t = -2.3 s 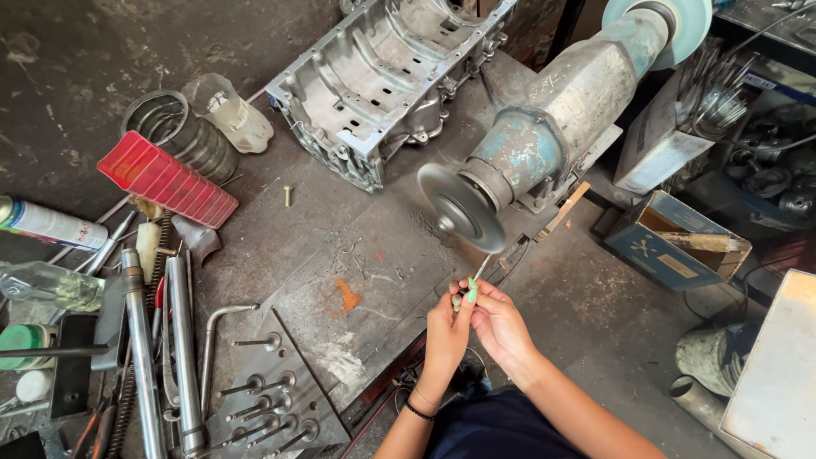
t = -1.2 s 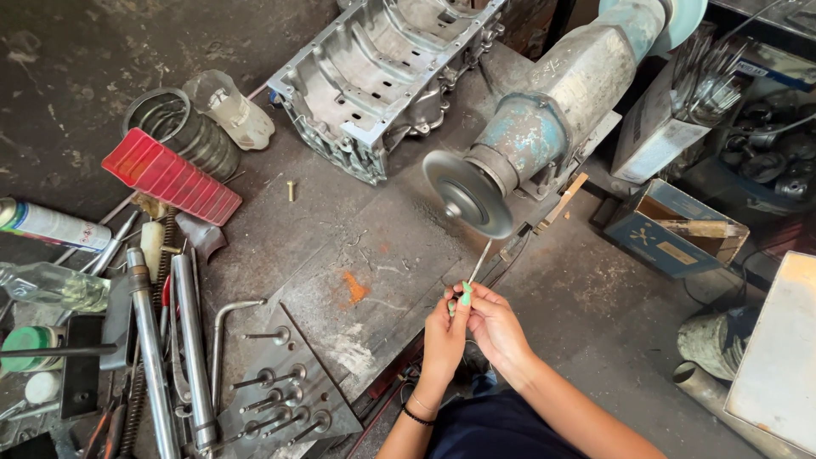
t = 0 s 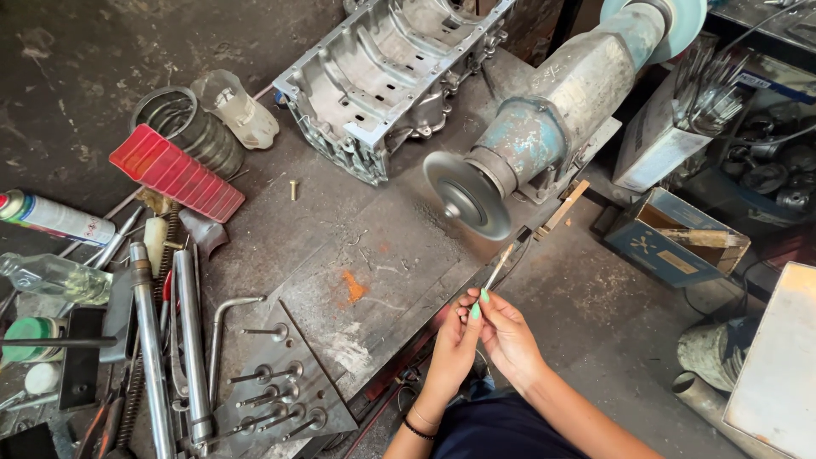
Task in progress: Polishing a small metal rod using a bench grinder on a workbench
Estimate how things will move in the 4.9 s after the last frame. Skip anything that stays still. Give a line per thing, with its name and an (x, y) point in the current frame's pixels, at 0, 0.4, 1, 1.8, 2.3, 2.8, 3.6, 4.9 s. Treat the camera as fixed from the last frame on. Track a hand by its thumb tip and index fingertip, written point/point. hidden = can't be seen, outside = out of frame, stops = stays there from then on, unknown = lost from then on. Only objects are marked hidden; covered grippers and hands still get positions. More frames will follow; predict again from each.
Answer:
thin metal rod (engine valve): (491, 280) (489, 264) (497, 247) (496, 245) (496, 249) (491, 257) (484, 269) (486, 270)
left hand: (477, 310)/(481, 294) (480, 290)/(478, 303) (489, 267)/(485, 283) (487, 264)/(485, 282) (483, 273)/(484, 284) (478, 281)/(482, 286) (472, 290)/(478, 302) (483, 297)/(479, 287)
right hand: (483, 298)/(470, 293) (483, 287)/(471, 271) (489, 267)/(480, 252) (487, 261)/(480, 251) (486, 266)/(477, 256) (482, 271)/(474, 261) (473, 289)/(464, 275) (475, 292)/(472, 279)

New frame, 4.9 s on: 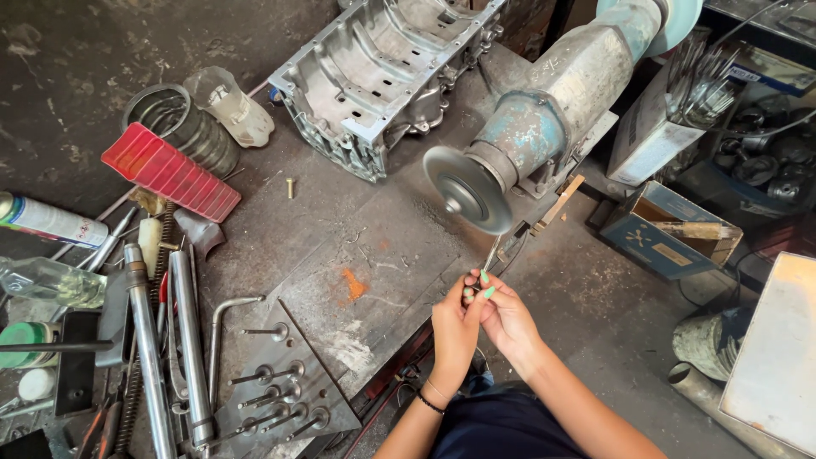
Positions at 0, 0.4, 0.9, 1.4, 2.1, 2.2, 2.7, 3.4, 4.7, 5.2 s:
thin metal rod (engine valve): (487, 265) (493, 256) (492, 259) (486, 268) (493, 262) (494, 259) (500, 245) (492, 260) (482, 265) (489, 261)
left hand: (485, 292)/(481, 282) (493, 282)/(488, 270) (491, 285)/(486, 278) (485, 297)/(480, 292) (489, 294)/(488, 280) (489, 291)/(486, 274) (500, 275)/(491, 264) (491, 292)/(486, 280) (467, 291)/(475, 293) (479, 284)/(481, 281)
right hand: (477, 287)/(473, 274) (484, 281)/(480, 264) (482, 283)/(477, 270) (475, 298)/(471, 281) (483, 298)/(484, 274) (482, 295)/(483, 272) (489, 277)/(489, 260) (481, 289)/(478, 276) (466, 292)/(460, 282) (471, 286)/(464, 277)

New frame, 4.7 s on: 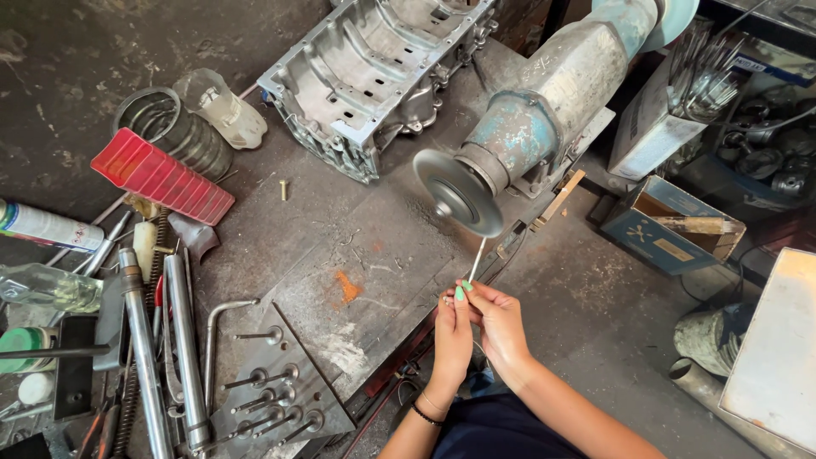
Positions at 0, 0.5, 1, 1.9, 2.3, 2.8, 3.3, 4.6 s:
thin metal rod (engine valve): (474, 268) (482, 264) (480, 261) (478, 252) (477, 255) (468, 271) (498, 272) (497, 264)
left hand: (459, 294)/(468, 296) (470, 287)/(474, 284) (472, 283)/(470, 283) (471, 266)/(465, 261) (469, 269)/(461, 264) (457, 294)/(459, 290) (485, 302)/(487, 290) (461, 272)/(475, 280)
right hand: (458, 295)/(452, 284) (463, 289)/(456, 279) (460, 286)/(453, 277) (460, 272)/(453, 263) (458, 276)/(452, 268) (457, 293)/(451, 285) (487, 296)/(481, 287) (536, 253)/(530, 253)

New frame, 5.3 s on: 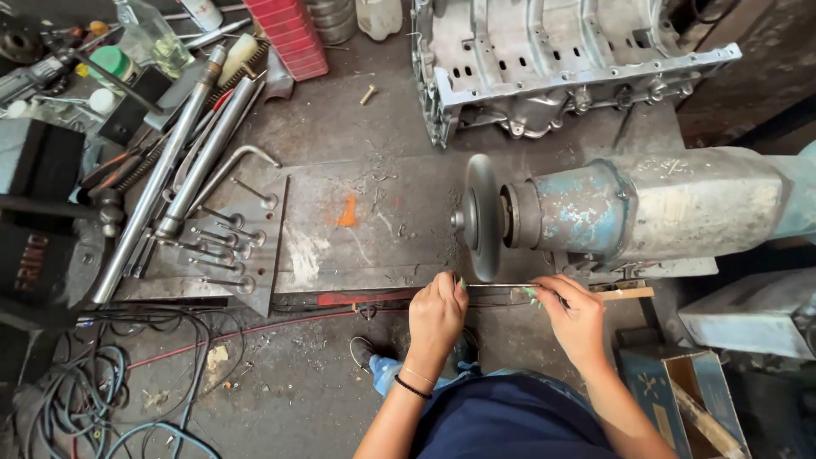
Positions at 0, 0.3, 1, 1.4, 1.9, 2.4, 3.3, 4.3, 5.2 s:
thin metal rod (engine valve): (497, 286) (494, 281) (484, 279) (491, 285) (492, 282) (490, 280) (484, 280) (478, 280) (464, 292)
left hand: (460, 285)/(451, 277) (458, 278)/(450, 277) (445, 274)/(441, 283) (453, 289)/(457, 272) (457, 285)/(453, 269) (450, 281)/(454, 271) (438, 262)/(444, 278) (429, 264)/(441, 284) (422, 284)/(427, 298)
right hand: (534, 285)/(530, 286) (535, 280)/(532, 280) (522, 281)/(518, 281) (529, 284)/(527, 281) (533, 281)/(529, 280) (530, 277)/(527, 277) (522, 282)/(522, 281) (520, 277)/(541, 296) (467, 324)/(457, 320)

